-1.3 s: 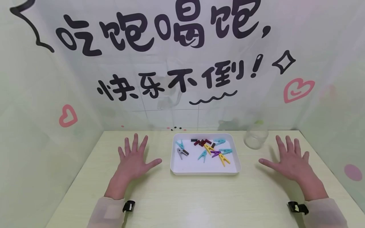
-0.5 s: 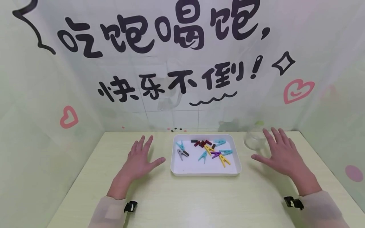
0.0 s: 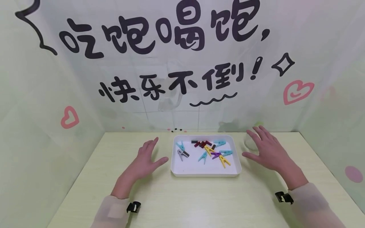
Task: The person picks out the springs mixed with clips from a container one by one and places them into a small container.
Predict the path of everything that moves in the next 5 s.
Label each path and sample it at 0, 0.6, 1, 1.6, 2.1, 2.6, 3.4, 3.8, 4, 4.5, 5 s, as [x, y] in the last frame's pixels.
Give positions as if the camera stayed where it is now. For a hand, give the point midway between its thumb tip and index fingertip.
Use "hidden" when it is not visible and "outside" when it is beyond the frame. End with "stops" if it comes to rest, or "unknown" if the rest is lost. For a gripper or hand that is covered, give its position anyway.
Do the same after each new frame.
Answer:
dark brown spring: [214, 147] [214, 147] [214, 147] [214, 147] [214, 147] [213, 147] [213, 146] [215, 141] [218, 138] [226, 132] [238, 129]
left hand: [158, 148] [163, 148] [167, 150] [169, 152] stops
right hand: [241, 143] [228, 143] [220, 142] [212, 144] [208, 147] [207, 149] [206, 148] [210, 143] [212, 141] [220, 135] [233, 131]

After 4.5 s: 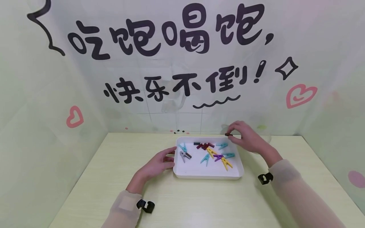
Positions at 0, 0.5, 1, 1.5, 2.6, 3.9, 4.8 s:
dark brown spring: [229, 134] [241, 131] [254, 130] [260, 132] hidden hidden hidden
right hand: [223, 137] [236, 133] [248, 132] [254, 134] [236, 130] [212, 142] [204, 147]

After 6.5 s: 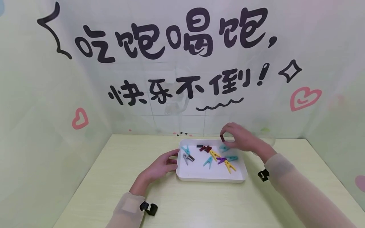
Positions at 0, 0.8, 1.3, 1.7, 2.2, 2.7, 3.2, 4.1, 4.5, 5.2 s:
dark red spring: [222, 138] [243, 134] [257, 133] [264, 135] [261, 144] stops
right hand: [217, 140] [238, 136] [252, 135] [259, 136] [259, 133] [253, 131] [240, 132] [214, 142] [208, 146] [204, 152]

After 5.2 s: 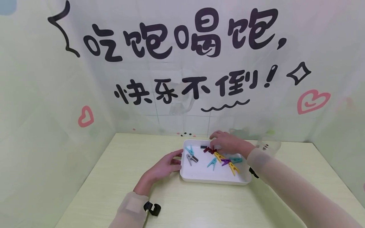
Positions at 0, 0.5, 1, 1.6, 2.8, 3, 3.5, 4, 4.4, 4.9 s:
dark red spring: [213, 151] [215, 149] [219, 142] [228, 137] [261, 137] [267, 137] [268, 145] hidden hidden hidden
right hand: [208, 153] [210, 151] [214, 144] [224, 140] [258, 139] [262, 140] [265, 140] [262, 134] [256, 134] [243, 136]

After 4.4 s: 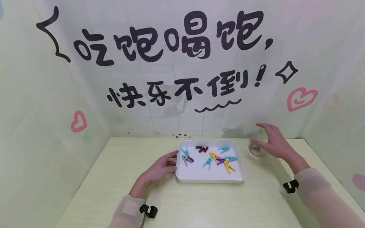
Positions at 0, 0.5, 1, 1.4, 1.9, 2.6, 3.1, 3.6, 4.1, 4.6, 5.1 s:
dark brown spring: [206, 149] [206, 149] [206, 149] [206, 149] [206, 149] [206, 149] [206, 150] [208, 148] [214, 142] [224, 138] [237, 135]
right hand: [248, 132] [236, 135] [226, 138] [218, 140] [208, 144] [202, 149] [201, 151] [203, 149] [210, 144] [220, 141] [233, 137]

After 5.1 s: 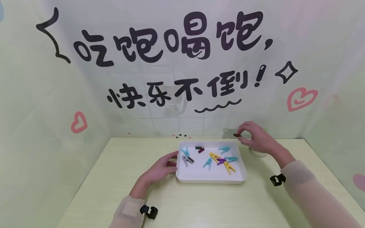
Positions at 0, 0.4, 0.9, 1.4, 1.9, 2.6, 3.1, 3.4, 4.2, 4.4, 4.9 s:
dark brown spring: [237, 135] [248, 134] [258, 134] [261, 142] hidden hidden hidden hidden hidden hidden hidden
right hand: [233, 138] [244, 137] [255, 137] [256, 136] [256, 132] [244, 130] [230, 132] [223, 133] [203, 143] [199, 147] [195, 153]

